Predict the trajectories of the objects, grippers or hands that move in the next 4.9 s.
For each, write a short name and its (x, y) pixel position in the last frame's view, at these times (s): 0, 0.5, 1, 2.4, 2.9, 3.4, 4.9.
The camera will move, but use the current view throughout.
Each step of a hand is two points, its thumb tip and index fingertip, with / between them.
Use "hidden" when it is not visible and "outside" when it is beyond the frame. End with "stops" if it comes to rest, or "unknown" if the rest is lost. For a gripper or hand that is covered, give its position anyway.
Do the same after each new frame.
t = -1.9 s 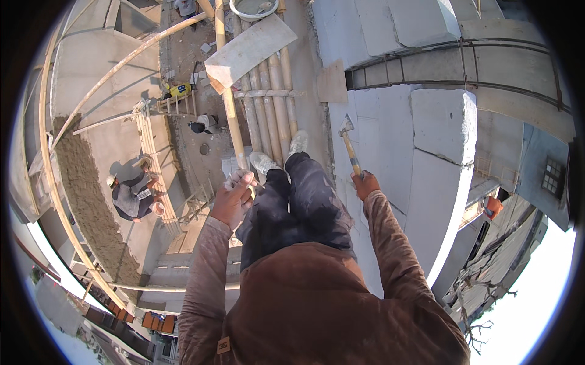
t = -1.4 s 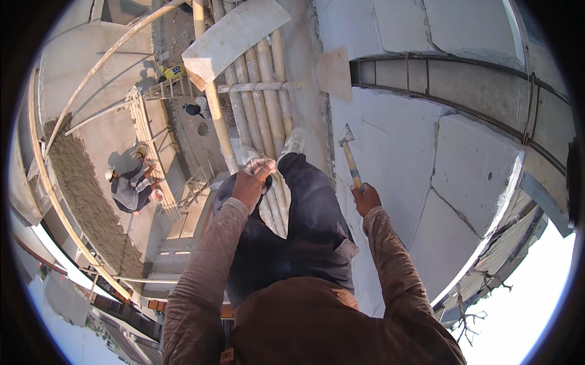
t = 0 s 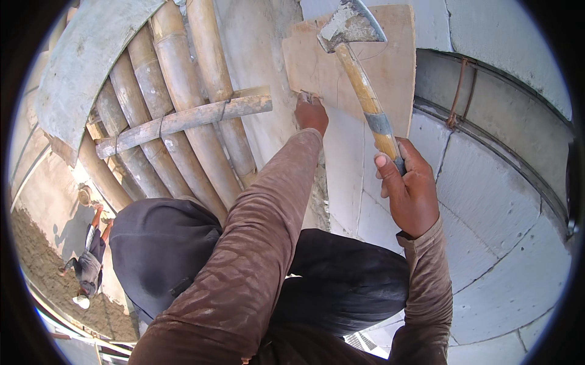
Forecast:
hatchet with taped wooden handle: (364, 91) (346, 75) (320, 88) (319, 97) (327, 96) (322, 98) (318, 84)
left hand: (314, 96)/(309, 96) (315, 99)/(318, 102) (320, 98)/(317, 97) (326, 102)/(320, 97) (341, 153)/(336, 149) (364, 138)/(349, 117) (371, 132)/(359, 121)
right hand: (378, 154)/(383, 147) (371, 119)/(381, 114) (355, 118)/(362, 108) (355, 124)/(361, 109) (366, 131)/(377, 122) (360, 127)/(372, 115) (357, 117)/(375, 111)

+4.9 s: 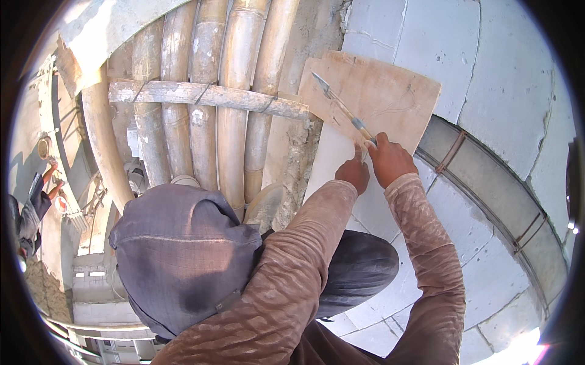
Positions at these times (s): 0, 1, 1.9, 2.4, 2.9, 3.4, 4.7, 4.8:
hatchet with taped wooden handle: (346, 111) (350, 133) (340, 114) (346, 130) (346, 105) (333, 93) (338, 62) (331, 58)
small metal nails: hidden hidden hidden hidden (308, 135) (321, 129) (209, 20) (192, 35)
left hand: (366, 161)/(355, 149) (367, 164)/(357, 143) (366, 164)/(356, 150) (362, 163)/(352, 152) (305, 119)/(310, 121) (322, 113)/(332, 113) (232, 23)/(219, 21) (206, 32)/(193, 31)
right hand: (370, 147)/(382, 147) (368, 155)/(380, 157) (364, 147)/(378, 148) (364, 150)/(375, 155) (348, 136)/(352, 152) (327, 131)/(333, 131) (324, 91)/(326, 98) (317, 91)/(323, 93)

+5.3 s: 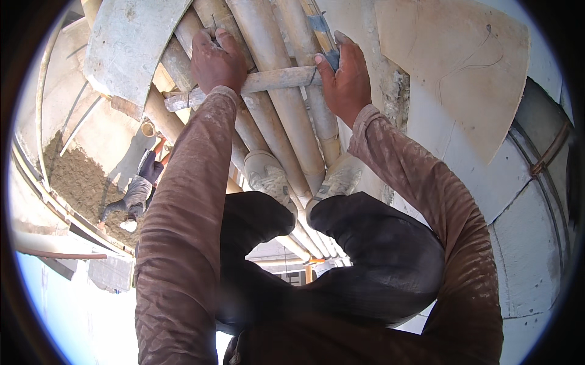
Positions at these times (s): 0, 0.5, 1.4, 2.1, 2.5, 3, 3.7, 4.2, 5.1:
hatchet with taped wooden handle: (319, 26) (318, 28) (437, 66) (424, 73) (403, 59) (387, 54) (387, 45) (391, 59) (394, 59)
small metal nails: (215, 30) (208, 32) (383, 94) (376, 43) (376, 47) (380, 45) hidden hidden hidden
left hand: (223, 31)/(213, 36) (217, 32)/(208, 38) (389, 101)/(384, 100) (383, 48)/(378, 48) (384, 52)/(380, 51) (387, 53)/(378, 46) (391, 56)/(385, 51) (388, 54)/(386, 52) (390, 55)/(388, 56)
right hand: (320, 58)/(338, 35) (317, 56)/(335, 34) (426, 87)/(428, 92) (419, 96)/(421, 101) (410, 92)/(419, 91) (405, 84)/(407, 63) (407, 84)/(407, 56) (407, 91)/(409, 66) (410, 96)/(419, 78)

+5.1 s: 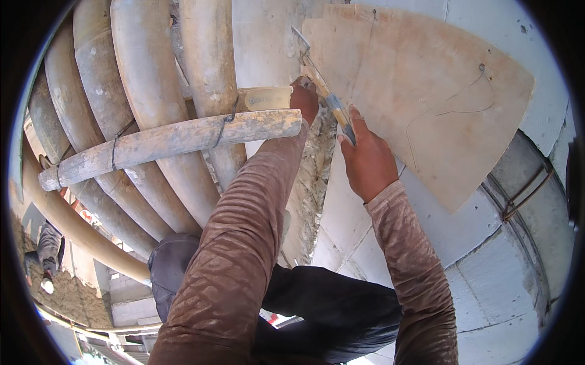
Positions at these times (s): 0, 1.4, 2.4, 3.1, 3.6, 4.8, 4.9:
hatchet with taped wooden handle: (327, 94) (325, 110) (295, 102) (315, 107) (287, 117) (314, 108) (302, 94)
left hand: (312, 86)/(309, 87) (101, 116)/(84, 113) (425, 170)/(392, 138) (433, 173)/(399, 141) (425, 172)/(391, 140) (430, 169)/(390, 144) (429, 169)/(390, 144)
right hand: (347, 141)/(356, 117) (347, 144)/(362, 146) (301, 155)/(317, 154) (316, 145)/(330, 150) (300, 155)/(315, 154) (318, 143)/(335, 145) (311, 141)/(327, 146)

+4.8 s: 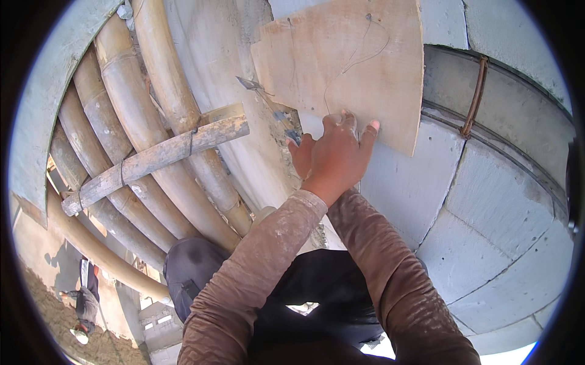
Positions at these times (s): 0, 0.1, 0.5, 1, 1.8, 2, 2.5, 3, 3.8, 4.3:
hatchet with taped wooden handle: (276, 113) (262, 104) (265, 108) (270, 113) (275, 106) (241, 100) (261, 108) (274, 109) (252, 108) (283, 111)
left hand: (380, 124)/(343, 119) (379, 124)/(344, 119) (376, 126)/(341, 114) (376, 121)/(340, 117) (387, 125)/(347, 119) (377, 120)/(339, 116) (383, 120)/(347, 121) (386, 120)/(346, 121) (378, 119)/(338, 112) (388, 114)/(343, 116)
right hand: (288, 141)/(305, 140) (280, 141)/(298, 143) (285, 143)/(302, 141) (282, 143)/(301, 147) (287, 136)/(304, 139) (263, 139)/(280, 141) (281, 144)/(301, 146) (289, 141)/(306, 143) (274, 142)/(293, 144) (292, 137)/(311, 139)

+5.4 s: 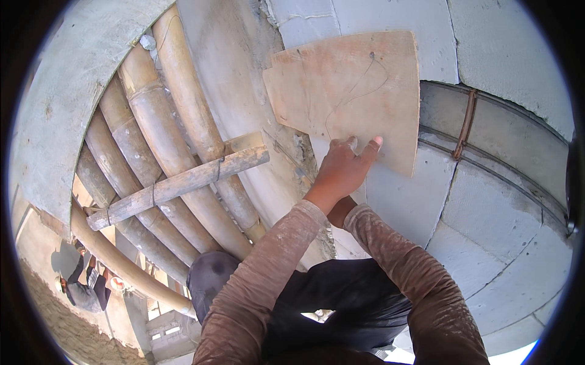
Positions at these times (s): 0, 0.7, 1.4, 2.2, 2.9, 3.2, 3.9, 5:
hatchet with taped wooden handle: hidden (313, 209) (316, 212) (303, 150) (305, 153) (325, 201) (320, 192) (301, 206)
small metal nails: hidden (255, 80) (263, 64) hidden hidden (262, 58) (128, 192) (128, 163)
left hand: (378, 142)/(346, 141) (257, 86)/(260, 75) (256, 65)/(255, 66) (265, 67)/(268, 70) (259, 61)/(256, 66) (270, 60)/(261, 61) (134, 180)/(127, 175) (129, 158)/(123, 156)
right hand: (311, 200)/(324, 203) (337, 248)/(337, 258) (343, 265)/(342, 272) (333, 192)/(336, 192) (324, 190)/(324, 203) (363, 254)/(346, 260) (360, 288)/(341, 265) (327, 288)/(298, 282)

